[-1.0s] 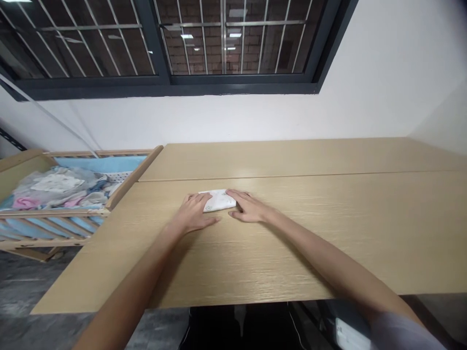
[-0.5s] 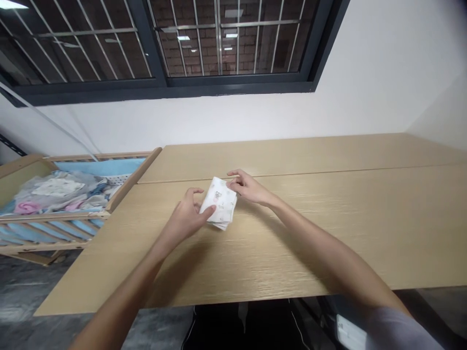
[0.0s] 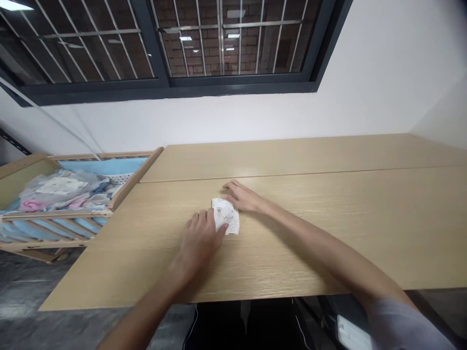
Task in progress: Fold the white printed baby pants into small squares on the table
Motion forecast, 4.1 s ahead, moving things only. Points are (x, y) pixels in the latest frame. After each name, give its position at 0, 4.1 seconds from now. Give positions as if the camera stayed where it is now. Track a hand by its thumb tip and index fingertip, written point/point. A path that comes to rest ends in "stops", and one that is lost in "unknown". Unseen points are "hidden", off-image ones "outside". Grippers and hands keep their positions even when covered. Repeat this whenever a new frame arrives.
white printed baby pants: (225, 216) (196, 274)
left hand: (224, 226)/(215, 217) (111, 238)/(101, 233)
right hand: (223, 197)/(221, 191) (255, 235)/(254, 223)

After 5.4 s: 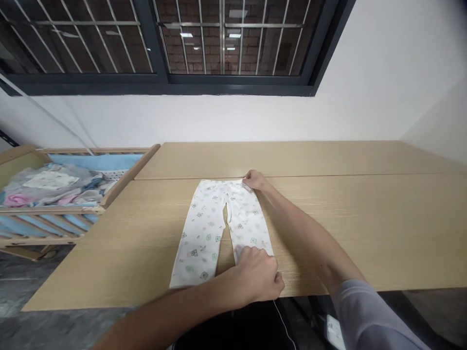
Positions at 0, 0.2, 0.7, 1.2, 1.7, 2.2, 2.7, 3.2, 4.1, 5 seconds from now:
white printed baby pants: (225, 226) (223, 226) (202, 238) (194, 238) (201, 236) (199, 228) (205, 240) (206, 210) (209, 210) (215, 209)
left hand: (283, 279)/(269, 282) (267, 272)/(260, 285) (181, 276)/(177, 307) (198, 305)/(193, 273) (194, 303)/(201, 278) (188, 293)/(193, 268) (175, 306)/(193, 300) (198, 187)/(195, 191) (217, 241)/(211, 226) (200, 210)/(202, 214)
right hand: (245, 181)/(246, 181) (242, 177)/(242, 174) (204, 179)/(204, 172) (174, 237)/(167, 217) (197, 202)/(193, 188) (198, 244)/(194, 247) (222, 301)/(210, 299) (214, 184)/(215, 183) (204, 202)/(195, 193) (233, 210)/(230, 216)

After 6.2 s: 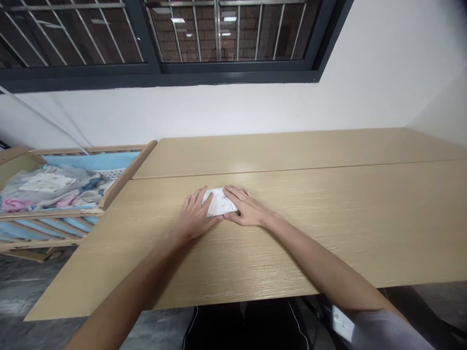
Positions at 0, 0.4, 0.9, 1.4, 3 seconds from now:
white printed baby pants: (219, 202) (219, 198) (229, 210) stops
left hand: (222, 218)/(213, 195) (207, 206)/(210, 200) (223, 212)/(214, 201) (214, 199)/(210, 197) (232, 227)/(229, 222)
right hand: (226, 217)/(222, 190) (232, 206)/(225, 188) (232, 187)/(242, 178) (236, 186)/(235, 182) (236, 200)/(230, 190)

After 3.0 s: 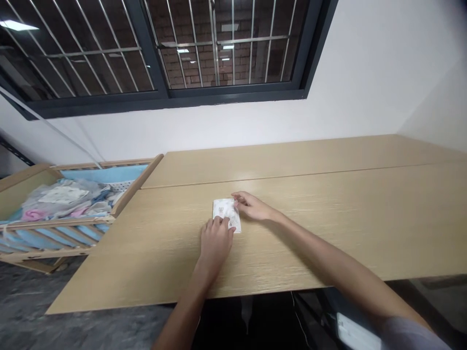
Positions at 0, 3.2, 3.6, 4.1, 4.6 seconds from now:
white printed baby pants: (226, 214) (196, 270) (231, 241) (234, 226) (233, 226)
right hand: (235, 203)/(229, 194) (242, 237)/(239, 223) (253, 180)/(253, 179) (250, 181)/(250, 179) (249, 182)/(253, 184)

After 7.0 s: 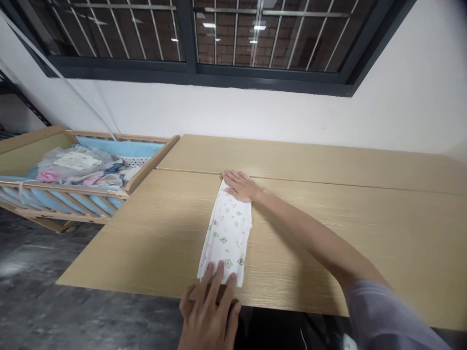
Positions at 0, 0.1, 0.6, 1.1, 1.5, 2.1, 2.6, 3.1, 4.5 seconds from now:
white printed baby pants: (228, 231) (228, 231) (238, 231) (258, 245) (247, 220) (243, 212) (246, 208) (244, 212) (246, 198)
left hand: (228, 301)/(235, 277) (223, 297)/(231, 278) (233, 308)/(232, 295) unknown
right hand: (225, 190)/(222, 177) (225, 198)/(220, 184) (254, 311)/(240, 291) (287, 308)/(274, 306) (254, 194)/(250, 194) (249, 187)/(245, 184) (233, 245)/(217, 229) (235, 207)/(225, 195) (260, 185)/(257, 183)

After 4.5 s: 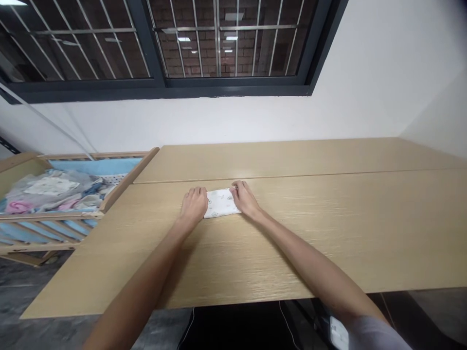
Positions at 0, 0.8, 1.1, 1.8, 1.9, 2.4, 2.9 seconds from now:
white printed baby pants: (222, 202) (223, 201) (221, 201) (231, 213) (232, 215) (231, 215) (229, 219)
left hand: (206, 195)/(205, 194) (225, 213)/(215, 194) (223, 219)/(218, 200) (227, 216)/(218, 202) (227, 218)/(218, 204) (240, 231)/(232, 213) (252, 253)/(239, 229)
right hand: (233, 188)/(231, 186) (227, 207)/(229, 189) (229, 215)/(226, 193) (233, 192)/(241, 183) (232, 195)/(239, 187) (226, 202)/(218, 192) (219, 215)/(211, 201)

